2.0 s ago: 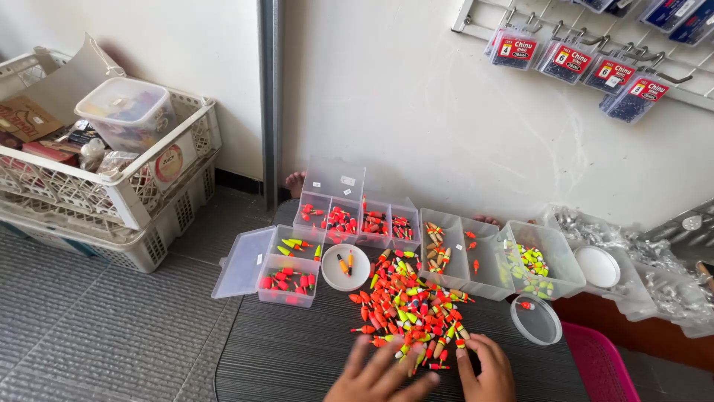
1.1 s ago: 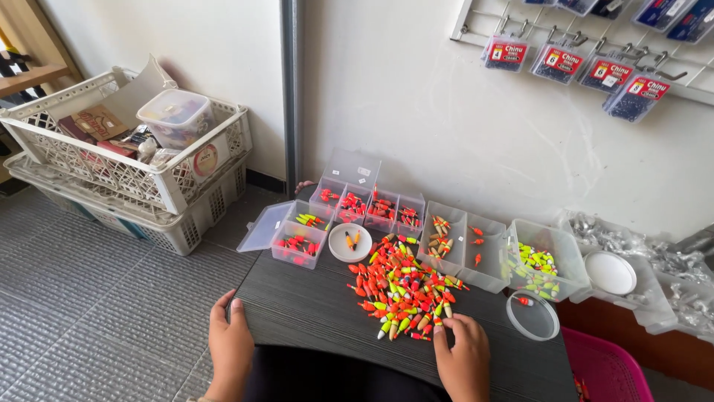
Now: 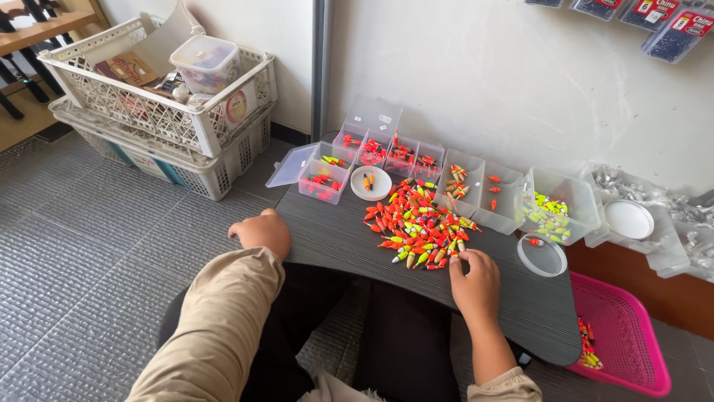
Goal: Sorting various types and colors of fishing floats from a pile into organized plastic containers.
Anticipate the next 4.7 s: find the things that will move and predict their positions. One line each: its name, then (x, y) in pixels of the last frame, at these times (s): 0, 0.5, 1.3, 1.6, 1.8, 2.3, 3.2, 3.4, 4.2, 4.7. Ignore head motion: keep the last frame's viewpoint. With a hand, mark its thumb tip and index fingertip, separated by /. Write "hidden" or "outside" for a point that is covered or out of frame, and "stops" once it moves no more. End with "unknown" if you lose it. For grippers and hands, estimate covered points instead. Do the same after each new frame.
tan wooden float with striped tip: (455, 257) (455, 257) (455, 257) (455, 257) (428, 218) (428, 211) (428, 217) stops
right hand: (455, 261)/(460, 258) (456, 262)/(461, 258) (446, 261)/(453, 256) (442, 252)/(446, 240) (431, 234)/(433, 213) (430, 224)/(433, 212) (427, 227)/(432, 211) (427, 223)/(430, 219) (427, 233)/(434, 216) (429, 237)/(433, 219)

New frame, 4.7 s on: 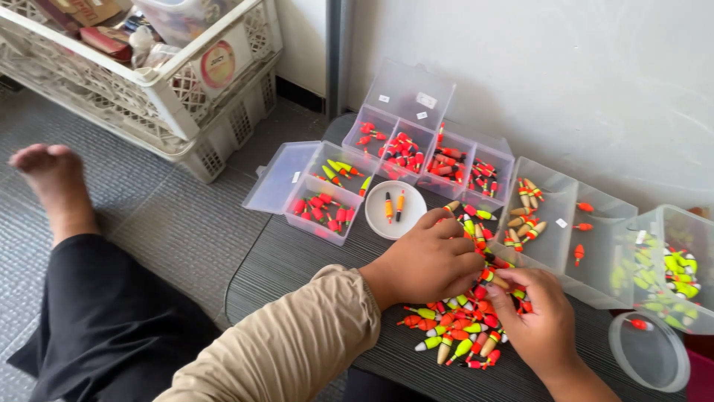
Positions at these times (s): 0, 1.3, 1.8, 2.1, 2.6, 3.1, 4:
left hand: (472, 271)/(470, 263) (477, 275)/(480, 265) (465, 243)/(475, 223) (464, 256)/(475, 243) (474, 266)/(477, 254) (477, 274)/(481, 261) (487, 288)/(483, 276)
right hand: (492, 293)/(504, 272) (500, 288)/(504, 282) (540, 263)/(561, 242) (529, 308)/(526, 296) (505, 297)/(502, 284) (501, 296)/(502, 289) (497, 295)/(499, 285)

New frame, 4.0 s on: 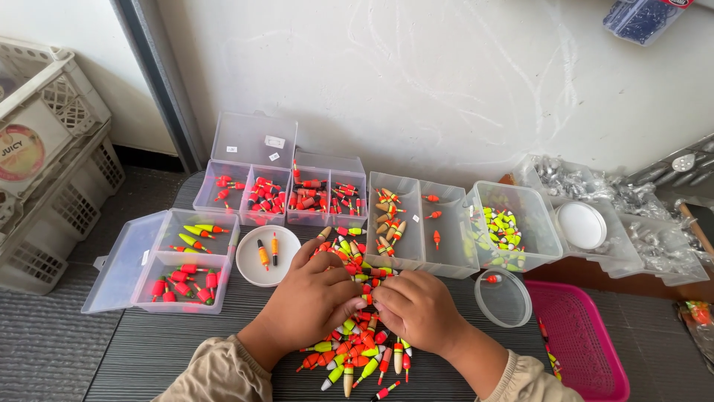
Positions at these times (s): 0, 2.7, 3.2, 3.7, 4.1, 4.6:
tan wooden float with yellow band: (369, 298) hidden (358, 286) hidden hidden hidden
red and black float: hidden hidden hidden hidden (380, 286) (363, 285)
left hand: (363, 303)/(358, 293) (340, 292)/(350, 274) (344, 296)/(344, 274) (344, 276)/(346, 249) (347, 282)/(348, 262) (351, 291)/(348, 279)

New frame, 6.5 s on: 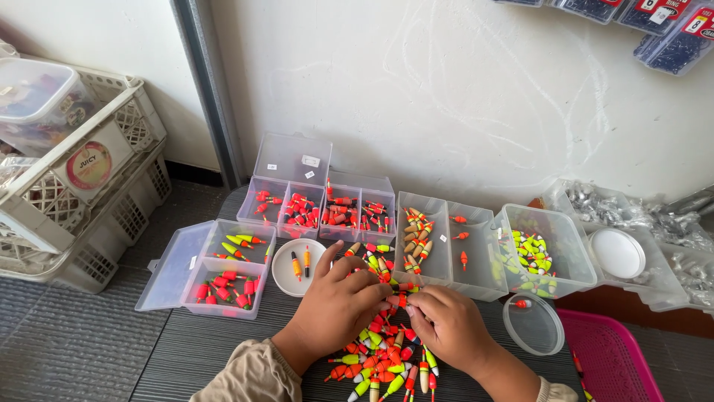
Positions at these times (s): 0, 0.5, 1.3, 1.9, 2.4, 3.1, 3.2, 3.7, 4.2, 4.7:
small orange float: hidden hidden hidden hidden (421, 301) (407, 305) (406, 306) (399, 303) (402, 303) (421, 280)
left hand: (383, 303)/(385, 291) (389, 306)/(386, 287) (390, 304)/(387, 294) (359, 260)/(355, 231) (395, 325)/(401, 303) (390, 315)/(388, 306) (390, 316)/(392, 303) (399, 316)/(400, 297) (395, 314)/(394, 303) (396, 309)/(400, 282)
right hand: (411, 309)/(411, 304) (411, 308)/(410, 304) (410, 308)/(412, 305) (431, 332)/(430, 326) (412, 325)/(415, 317) (411, 318)/(408, 312) (411, 317)/(408, 314) (411, 318)/(409, 313) (411, 317)/(409, 311) (435, 295)/(435, 293)

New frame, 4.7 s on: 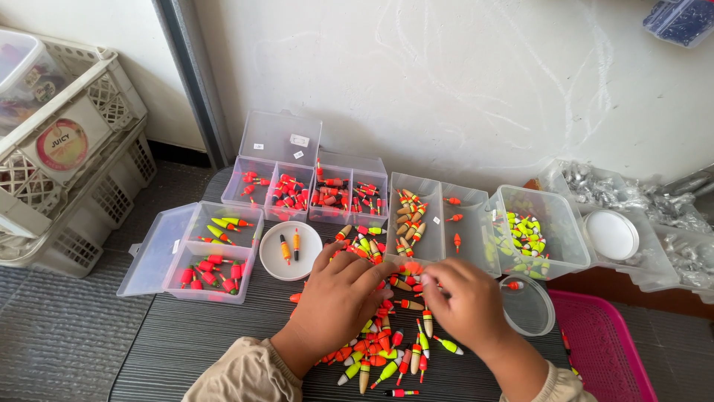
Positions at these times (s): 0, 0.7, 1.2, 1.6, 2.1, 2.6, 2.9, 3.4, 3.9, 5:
small orange float: (413, 268) (455, 228) stops
left hand: (388, 292)/(393, 265) (391, 304)/(388, 287) (379, 291)/(377, 285) (377, 296)/(378, 289) (377, 299)/(377, 292) (375, 294)/(377, 289) (375, 294)/(377, 289) (376, 294)/(378, 288) (376, 294)/(378, 287) (377, 277)/(373, 245)
right hand: (428, 278)/(428, 276) (404, 308)/(406, 295) (403, 298)/(407, 285) (402, 300)/(407, 289) (399, 303)/(405, 288) (401, 300)/(408, 288) (400, 302)/(406, 284) (401, 300)/(405, 287) (402, 301)/(408, 288) (428, 265)/(433, 242)

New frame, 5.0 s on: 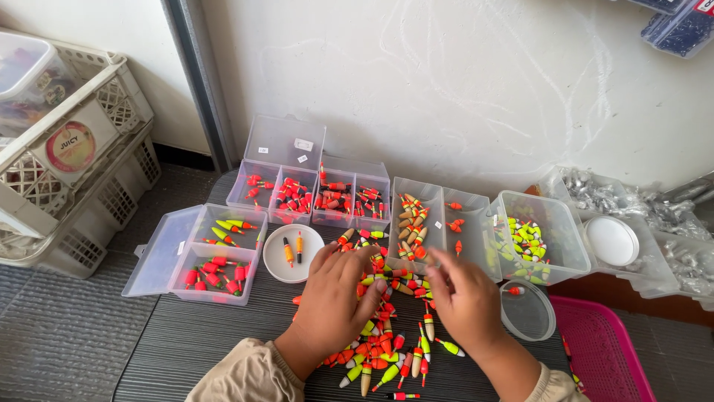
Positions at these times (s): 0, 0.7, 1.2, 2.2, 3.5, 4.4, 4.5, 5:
left hand: (379, 283)/(375, 251) (383, 294)/(389, 276) (378, 297)/(379, 289) (379, 297)/(380, 289) (384, 291)/(382, 276) (389, 297)/(380, 295) stops
right hand: (428, 272)/(434, 249) (409, 299)/(412, 289) (405, 300)/(405, 285) (403, 302)/(409, 285) (413, 287)/(418, 281) (398, 302)/(395, 287) (401, 300)/(398, 286) (409, 300)/(405, 292)

